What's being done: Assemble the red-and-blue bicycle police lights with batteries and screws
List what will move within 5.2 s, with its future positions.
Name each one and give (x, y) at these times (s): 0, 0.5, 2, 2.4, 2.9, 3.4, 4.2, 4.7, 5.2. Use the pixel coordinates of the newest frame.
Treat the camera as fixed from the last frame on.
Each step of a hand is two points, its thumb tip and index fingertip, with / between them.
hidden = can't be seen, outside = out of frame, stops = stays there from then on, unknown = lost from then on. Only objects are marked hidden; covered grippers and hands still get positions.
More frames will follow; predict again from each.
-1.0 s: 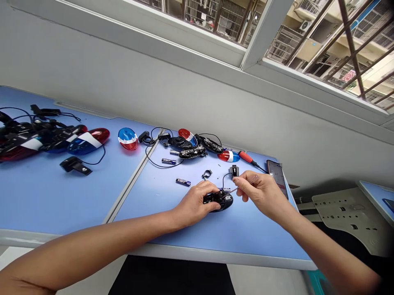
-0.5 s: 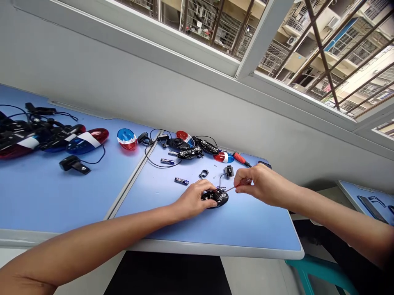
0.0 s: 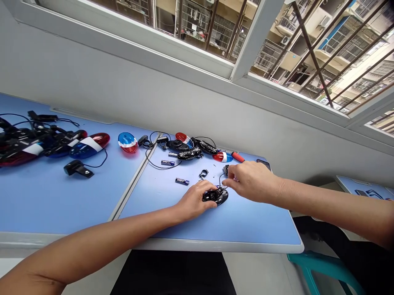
small screwdriver with clear red handle: (230, 186) (230, 188) (233, 188) (233, 185) (232, 188) (231, 192) stops
left hand: (215, 204)/(218, 193) (215, 204)/(218, 181) (214, 204)/(217, 181) (214, 204)/(217, 181) (215, 204)/(217, 182) (217, 206)/(219, 183) stops
right hand: (227, 182)/(233, 183) (231, 186)/(240, 185) (236, 186)/(244, 190) (243, 185)/(238, 184) (241, 185)/(240, 186) (243, 190)/(247, 195) (243, 191)/(246, 197) (239, 196)/(246, 200) (242, 190)/(245, 196)

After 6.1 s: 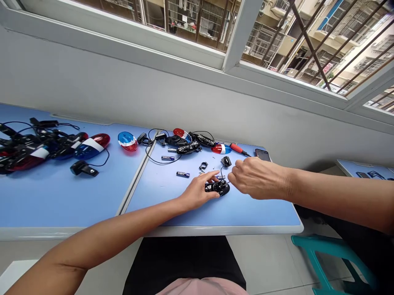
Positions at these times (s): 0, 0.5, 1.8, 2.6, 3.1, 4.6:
assembled police light with wired switch: (216, 188) (216, 189) (211, 180) (209, 192) (209, 181) (215, 177)
small screwdriver with clear red handle: (228, 182) hidden (234, 153) (249, 149) (247, 152) (236, 159)
left hand: (218, 195)/(222, 172) (217, 195)/(221, 172) (210, 171)/(212, 166) (211, 182)/(216, 172) (213, 175)/(211, 171) (210, 172)/(212, 161)
right hand: (244, 177)/(243, 182) (241, 179)/(241, 183) (228, 161)/(235, 166) (235, 154)/(243, 161) (234, 158)/(243, 165) (222, 168)/(231, 171)

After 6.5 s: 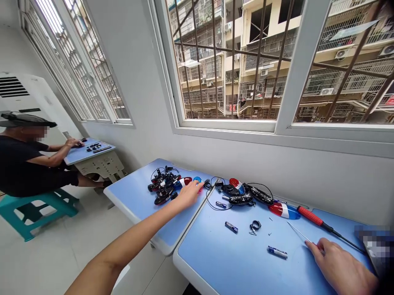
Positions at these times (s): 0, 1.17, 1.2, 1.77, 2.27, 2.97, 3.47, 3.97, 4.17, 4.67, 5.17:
small screwdriver with clear red handle: (305, 239) (321, 269) stops
red, white and blue light cover: (198, 184) (272, 244) (274, 244) (305, 236) (302, 240) stops
black oval light base with wire: (240, 199) (240, 199) (240, 199) (240, 199) (240, 200) (239, 201) (228, 198) (255, 253) stops
blue and silver AA battery: (221, 205) (221, 205) (221, 205) (221, 205) (221, 205) (221, 205) (221, 205) (221, 205) (221, 205) (221, 205) (211, 214)
left hand: (196, 193)/(205, 184) (261, 265)/(277, 264) (265, 267)/(279, 267) (230, 219)/(238, 208) (236, 207)/(239, 198) (235, 206)/(240, 198) (229, 207)/(230, 195) (250, 251)/(259, 251) (247, 251)/(260, 249) (209, 210)/(214, 205) (207, 214)/(210, 207)
right hand: (308, 239)/(318, 254) (289, 238)/(280, 234) (289, 239)/(276, 235) (314, 228)/(316, 229) (315, 235)/(318, 237) (318, 236)/(319, 236) (313, 236)/(313, 233) (283, 253)/(278, 244) (282, 256)/(279, 256) (281, 249)/(277, 246) (283, 250)/(276, 244)

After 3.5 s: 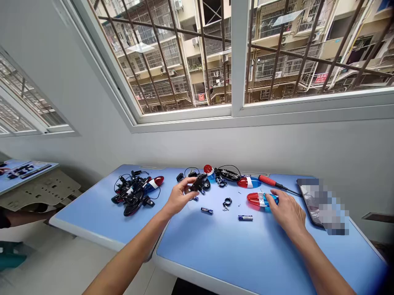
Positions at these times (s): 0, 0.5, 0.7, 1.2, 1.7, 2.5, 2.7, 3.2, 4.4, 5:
black oval light base with wire: (198, 184) (227, 223) (226, 222) (227, 222) (227, 222) (227, 222) (227, 222) (227, 222) (225, 217) (225, 217)
blue and silver AA battery: (245, 218) (245, 218) (243, 217) (243, 211) (245, 210) (247, 202) (246, 203) (246, 208) (225, 220) (221, 219)
blue and silver AA battery: (194, 198) (194, 198) (194, 198) (194, 198) (183, 203) (220, 197) stops
left hand: (199, 191)/(199, 180) (222, 223)/(229, 221) (221, 224)/(230, 218) (184, 200)/(188, 194) (183, 204)/(186, 197) (218, 195)/(220, 195) (218, 198)/(221, 195) (215, 221)/(223, 205) (221, 230)/(223, 212) (221, 229)/(221, 215)
right hand: (269, 193)/(270, 192) (248, 214)/(245, 209) (249, 217)/(247, 218) (248, 212)/(246, 211) (249, 212)/(244, 210) (248, 202)/(244, 192) (248, 203)/(242, 193) (245, 203)/(251, 204) (233, 219)/(229, 218) (229, 218)/(224, 219)

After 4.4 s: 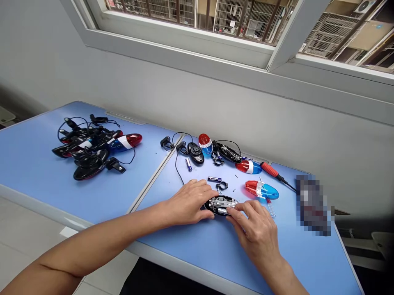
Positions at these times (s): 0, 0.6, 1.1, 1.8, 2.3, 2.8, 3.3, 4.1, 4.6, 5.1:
blue and silver AA battery: (223, 211) (219, 209) (217, 206) (221, 211) (218, 216) (218, 217) (217, 215) (215, 213) (215, 211) (216, 209)
left hand: (213, 217)/(218, 197) (213, 216)/(215, 200) (213, 210)/(213, 199) (210, 212)/(217, 198) (219, 218)/(222, 201) (217, 216)/(219, 204) (215, 219)/(225, 199) (211, 222)/(213, 210) (207, 223)/(216, 208) (207, 217)/(214, 205)
right hand: (232, 212)/(228, 210) (228, 211)/(222, 211) (226, 206)/(220, 208) (234, 211)/(229, 189) (227, 219)/(222, 202) (225, 221)/(221, 204) (226, 218)/(221, 202) (228, 212)/(226, 194) (226, 214)/(223, 209) (225, 212)/(222, 208)

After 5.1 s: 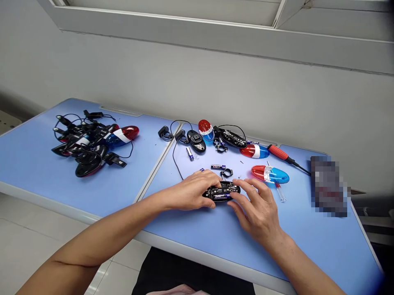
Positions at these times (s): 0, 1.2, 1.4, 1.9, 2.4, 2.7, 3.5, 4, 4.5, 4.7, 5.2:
left hand: (213, 205)/(219, 193) (215, 202)/(222, 190) (215, 202)/(222, 190) (215, 202)/(221, 190) (224, 208)/(230, 184) (230, 201)/(233, 184) (227, 197)/(233, 186) (216, 199)/(232, 187) (216, 209)/(235, 183) (210, 209)/(230, 174) (199, 161)/(199, 161)
right hand: (232, 199)/(229, 196) (229, 201)/(226, 198) (227, 200)/(224, 194) (227, 200)/(225, 192) (232, 199)/(228, 180) (227, 200)/(227, 178) (226, 200)/(226, 179) (228, 199)/(225, 181) (229, 198)/(227, 180) (229, 198)/(228, 180) (241, 190)/(237, 179)

